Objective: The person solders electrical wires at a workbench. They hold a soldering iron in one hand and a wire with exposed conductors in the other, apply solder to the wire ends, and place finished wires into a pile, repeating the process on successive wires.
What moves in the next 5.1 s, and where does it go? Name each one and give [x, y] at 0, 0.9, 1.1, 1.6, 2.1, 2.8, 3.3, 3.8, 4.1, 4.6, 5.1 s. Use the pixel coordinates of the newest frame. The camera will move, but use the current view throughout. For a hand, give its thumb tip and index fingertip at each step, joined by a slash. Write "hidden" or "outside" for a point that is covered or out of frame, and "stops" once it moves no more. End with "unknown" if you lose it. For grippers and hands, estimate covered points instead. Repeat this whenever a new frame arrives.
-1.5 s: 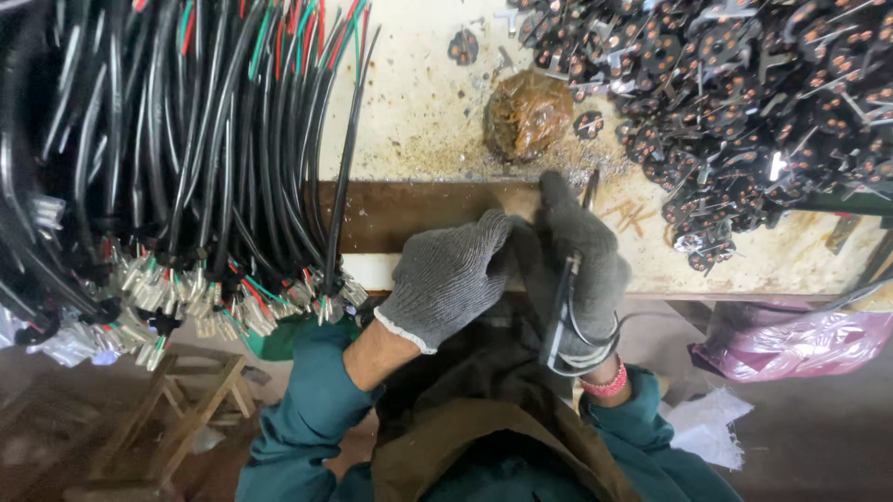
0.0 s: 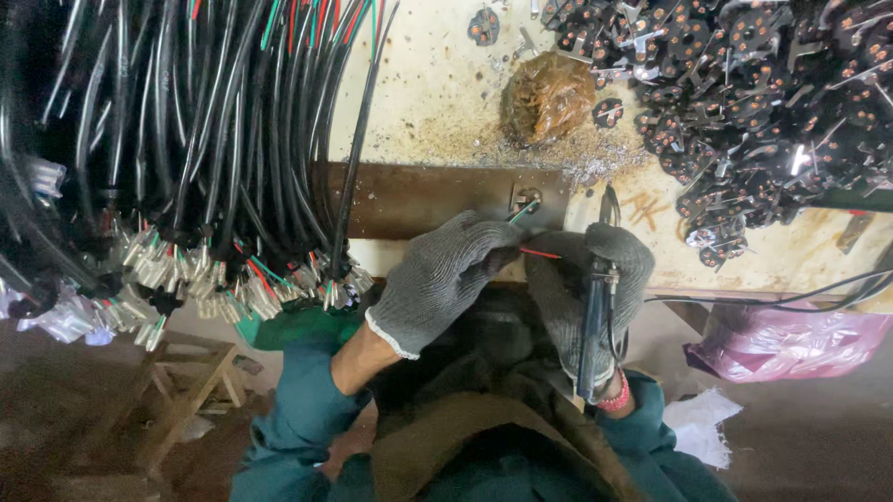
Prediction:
soldering iron: [597, 300] [610, 288] [616, 288] [640, 283] [590, 287] [588, 287] [595, 279] [610, 282] [594, 321] [582, 327] [585, 327]
black cable with red and green wires: [513, 243] [521, 234] [525, 240] [522, 90] [528, 245] [554, 257] [536, 217] [535, 214] [534, 215] hidden hidden
round black switch plate with metal tab: [525, 204] [527, 198] [527, 203] [484, 50] [524, 204] [531, 211] [538, 217] [544, 223] [539, 227] [536, 225] hidden
left hand: [509, 259]/[517, 235] [516, 251]/[510, 233] [524, 256]/[518, 239] [516, 104]/[507, 94] [517, 246]/[511, 234] [540, 253]/[544, 235] [528, 234]/[523, 215] [527, 239]/[524, 214] [525, 235]/[521, 215] [520, 249]/[528, 217] [524, 242]/[525, 217]
right hand: [533, 257]/[543, 246] [540, 248]/[543, 232] [546, 251]/[553, 237] [589, 228]/[645, 216] [546, 243]/[558, 214] [542, 251]/[566, 214] [536, 243]/[553, 207] [569, 254]/[589, 222] [565, 278]/[572, 271] [548, 287]/[562, 279] [550, 277]/[559, 273]

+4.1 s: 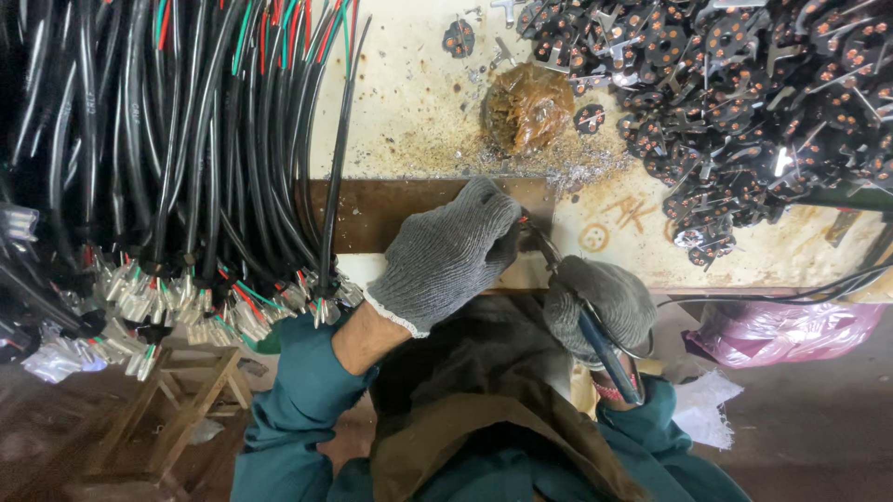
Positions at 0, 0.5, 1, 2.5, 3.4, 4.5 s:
soldering iron: [586, 321] [573, 328] [576, 328] [662, 221] [538, 284] [583, 282]
black cable with red and green wires: [520, 219] hidden hidden [470, 219] [471, 216] [496, 248]
round black switch plate with metal tab: [526, 230] [523, 228] hidden [476, 215] [476, 218] [508, 231]
round black switch plate with metal tab: hidden hidden hidden hidden [534, 217] [532, 195]
left hand: [513, 239]/[508, 219] [508, 253]/[515, 222] [512, 246]/[512, 221] [465, 230]/[459, 225] [468, 234]/[462, 229] [475, 279]/[470, 245]
right hand: [555, 279]/[563, 271] [539, 288]/[551, 282] [540, 279]/[548, 275] [622, 193]/[638, 167] [525, 257]/[524, 246] [551, 236]/[563, 220]

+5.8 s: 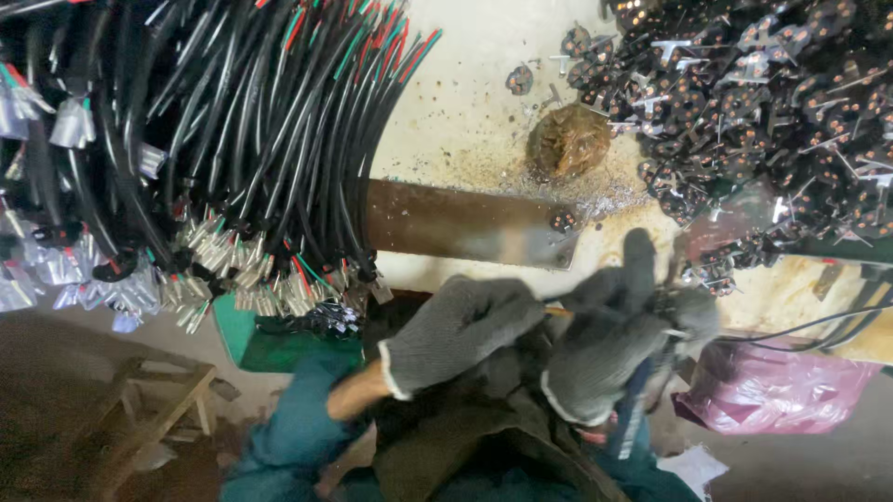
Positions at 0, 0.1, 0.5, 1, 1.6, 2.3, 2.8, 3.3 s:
soldering iron: [645, 379] [703, 359] [615, 337] [620, 346] [629, 330] [596, 302] [587, 305] [595, 346]
black cable with red and green wires: [553, 300] [567, 324] [529, 271] [542, 294] [544, 294] [515, 229] [524, 237] [522, 241]
round black switch plate with metal tab: [562, 219] [562, 219] [562, 219] [562, 219] [562, 219] [554, 235] [538, 243] [531, 242]
left hand: [538, 310]/[541, 318] [524, 341]/[527, 336] [508, 287]/[504, 279] [524, 308]/[524, 291] [538, 306]/[538, 290] [504, 232]/[496, 225] [514, 250]/[506, 238] [517, 263]/[513, 244]
right hand: [638, 296]/[639, 291] [643, 292]/[636, 292] [572, 298]/[605, 285] [547, 304]/[561, 285] [556, 303]/[566, 294] [540, 257]/[576, 227] [538, 265]/[552, 244] [569, 307]/[571, 296]

